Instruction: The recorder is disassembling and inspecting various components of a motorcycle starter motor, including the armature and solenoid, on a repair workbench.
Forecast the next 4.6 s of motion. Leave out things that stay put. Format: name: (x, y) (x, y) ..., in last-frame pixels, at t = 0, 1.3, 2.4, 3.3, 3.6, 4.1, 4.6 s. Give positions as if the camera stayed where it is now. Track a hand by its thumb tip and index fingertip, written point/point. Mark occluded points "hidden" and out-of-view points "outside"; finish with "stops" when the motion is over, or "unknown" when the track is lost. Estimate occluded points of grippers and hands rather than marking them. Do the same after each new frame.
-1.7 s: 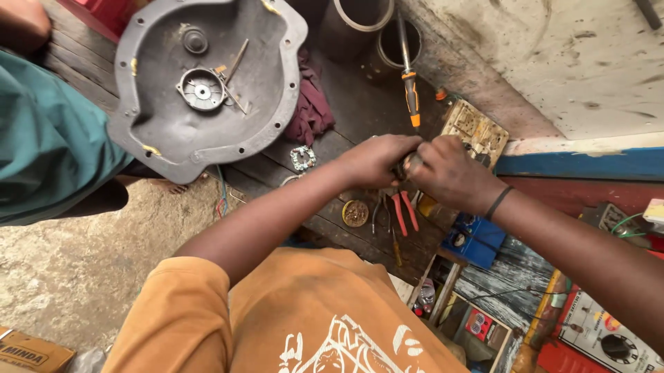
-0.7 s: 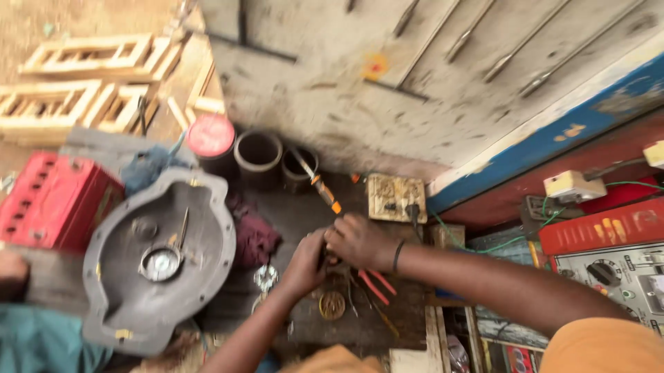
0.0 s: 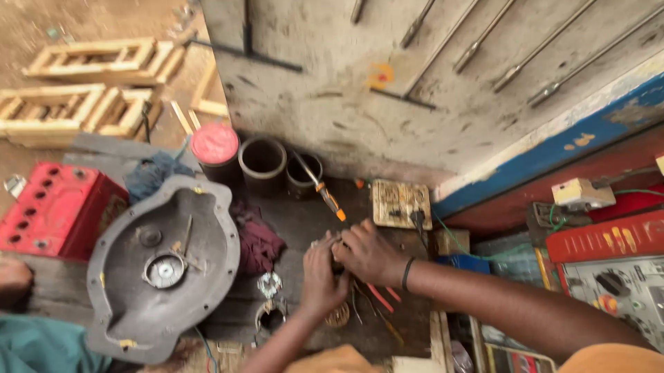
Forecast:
small piece of sandpaper: hidden hidden hidden hidden hidden (363, 239) (341, 253)
right hand: (343, 263)/(339, 255) (345, 255)/(352, 246) (351, 273)/(349, 272) (355, 274)/(347, 268) (357, 229)/(363, 224) (356, 242)/(358, 231) (344, 265)/(339, 249)

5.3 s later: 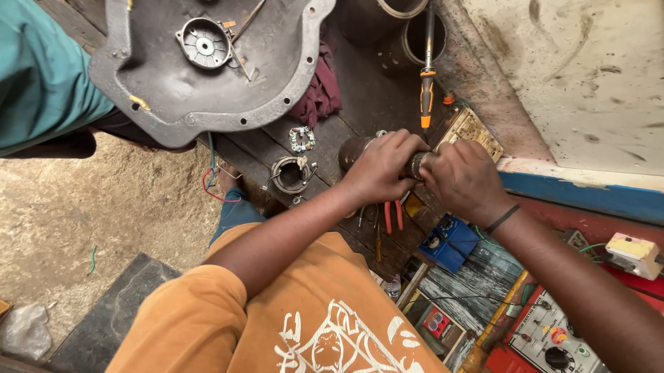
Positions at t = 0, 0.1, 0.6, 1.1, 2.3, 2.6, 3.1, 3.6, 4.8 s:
starter motor armature and solenoid assembly: (415, 165) (417, 164) (417, 168) (424, 171) (431, 139) (431, 149) (431, 166) (422, 174) (428, 198)
left hand: (413, 182)/(425, 151) (414, 176)/(421, 148) (411, 179)/(423, 153) (411, 183)/(430, 156) (396, 138)/(407, 116) (397, 145)/(409, 121) (407, 176)/(430, 144) (401, 183)/(421, 153) (406, 180)/(401, 164)
right hand: (423, 179)/(427, 169) (425, 169)/(436, 162) (423, 169)/(436, 161) (428, 169)/(440, 161) (404, 130)/(411, 112) (399, 142)/(418, 120) (416, 185)/(425, 164) (412, 188)/(422, 170) (414, 189)/(424, 176)

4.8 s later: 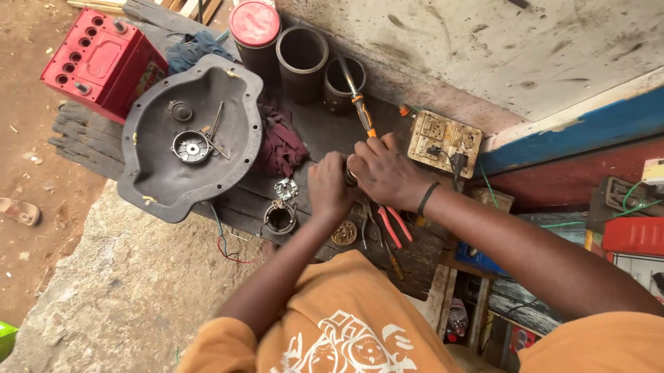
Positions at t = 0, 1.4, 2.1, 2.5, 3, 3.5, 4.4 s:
starter motor armature and solenoid assembly: (350, 175) (345, 172) (356, 163) (382, 152) (382, 152) (382, 152) (378, 150)
black power plug with cord: (459, 162) (459, 162) (459, 162) (460, 145) (454, 132) hidden hidden
left hand: (359, 175)/(345, 164) (362, 183)/(352, 153) (359, 185)/(348, 152) (275, 222)/(275, 217) (248, 247)/(246, 243) (252, 248)/(251, 243) (386, 170)/(365, 148)
right hand: (357, 177)/(355, 163) (362, 176)/(359, 159) (365, 161)/(369, 150) (455, 164)/(461, 173) (447, 155)/(448, 159) (442, 135)/(440, 125) (388, 154)/(396, 146)

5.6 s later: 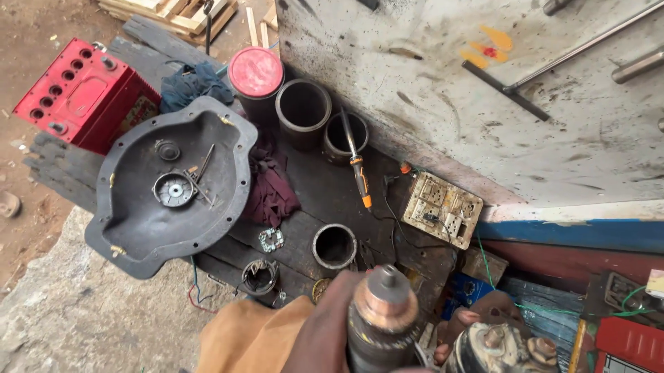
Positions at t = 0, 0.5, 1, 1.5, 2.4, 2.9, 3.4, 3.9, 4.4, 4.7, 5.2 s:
starter motor armature and solenoid assembly: (415, 332) (400, 332) outside (357, 313) (343, 301) (348, 304) (348, 300) (351, 301) (349, 300) (350, 286) (354, 274)
left hand: (382, 328)/(380, 286) (374, 323)/(375, 278) outside/(422, 318) (359, 335)/(337, 248) (335, 305)/(339, 268) (341, 312)/(345, 274) (342, 306)/(347, 269) (344, 310)/(347, 272) (343, 316)/(344, 273) (334, 300)/(334, 258) (340, 295)/(322, 242)

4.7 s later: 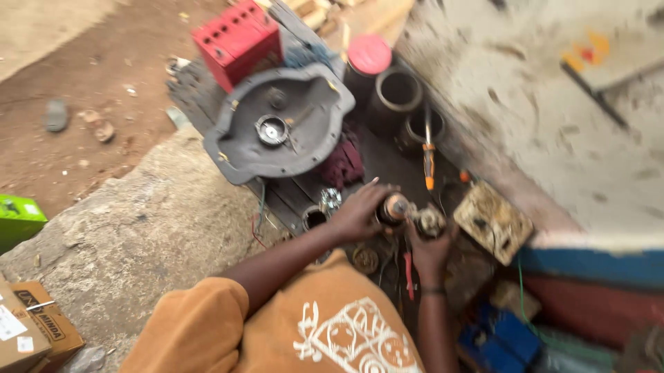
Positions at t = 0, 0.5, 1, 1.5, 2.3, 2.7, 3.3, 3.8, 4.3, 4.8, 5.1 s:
starter motor armature and solenoid assembly: (406, 214) (404, 219) (400, 216) (398, 210) (416, 204) stops
black cylindrical field housing with wire leads: (314, 218) (314, 218) (314, 218) (314, 218) (314, 218) (314, 218) (314, 218) (314, 218) (331, 214) (334, 219) (337, 226)
left hand: (384, 228)/(398, 188) (391, 225)/(386, 181) (387, 228)/(379, 190) (378, 230)/(372, 195) (353, 216)/(354, 207) (279, 139)/(270, 125) (295, 146)/(288, 112) (305, 187)/(313, 205) (316, 208)/(309, 207) (313, 214)/(316, 207) (326, 241)/(335, 207)
right hand: (408, 224)/(428, 210) (413, 237)/(419, 229) (420, 238)/(409, 230) (414, 245)/(408, 237) (408, 274)/(409, 272) (417, 294)/(414, 305) (407, 289)/(409, 291) (386, 265)/(392, 263) (349, 235)/(350, 210) (348, 229)/(358, 213) (330, 241)/(354, 204)

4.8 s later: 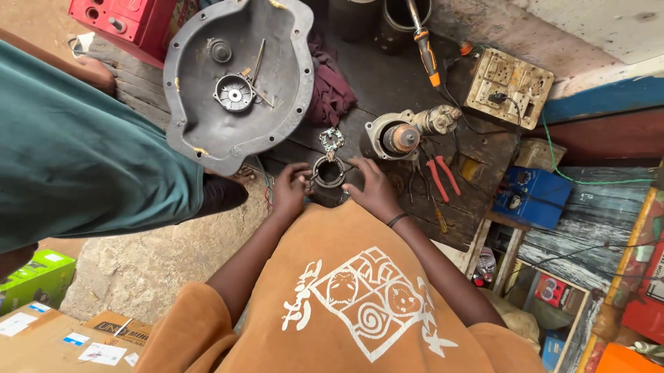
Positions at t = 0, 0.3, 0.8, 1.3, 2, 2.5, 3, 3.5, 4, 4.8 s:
starter motor armature and solenoid assembly: (405, 133) (405, 133) (405, 133) (405, 133) (405, 133) (405, 133) (405, 133) (405, 133) (405, 133) (388, 149)
black cylindrical field housing with wire leads: (329, 173) (335, 181) (340, 200) (394, 224) (394, 204) (392, 175) (389, 167) (379, 163) (363, 147) (363, 158)
left hand: (306, 175)/(306, 165) (329, 202)/(324, 163) (335, 227)/(332, 181) (414, 295)/(413, 191) (338, 167)/(450, 200) (351, 137)/(446, 180) (351, 155)/(415, 137) (406, 210)/(403, 137) (387, 182)/(373, 120) (392, 188)/(387, 129)
right hand: (346, 184)/(351, 161) (333, 203)/(342, 154) (341, 227)/(353, 180) (382, 296)/(444, 215) (443, 287)/(476, 234) (502, 253)/(480, 218) (449, 210)/(452, 195) (420, 185)/(420, 170) (465, 166)/(467, 158) (424, 155)/(426, 128)

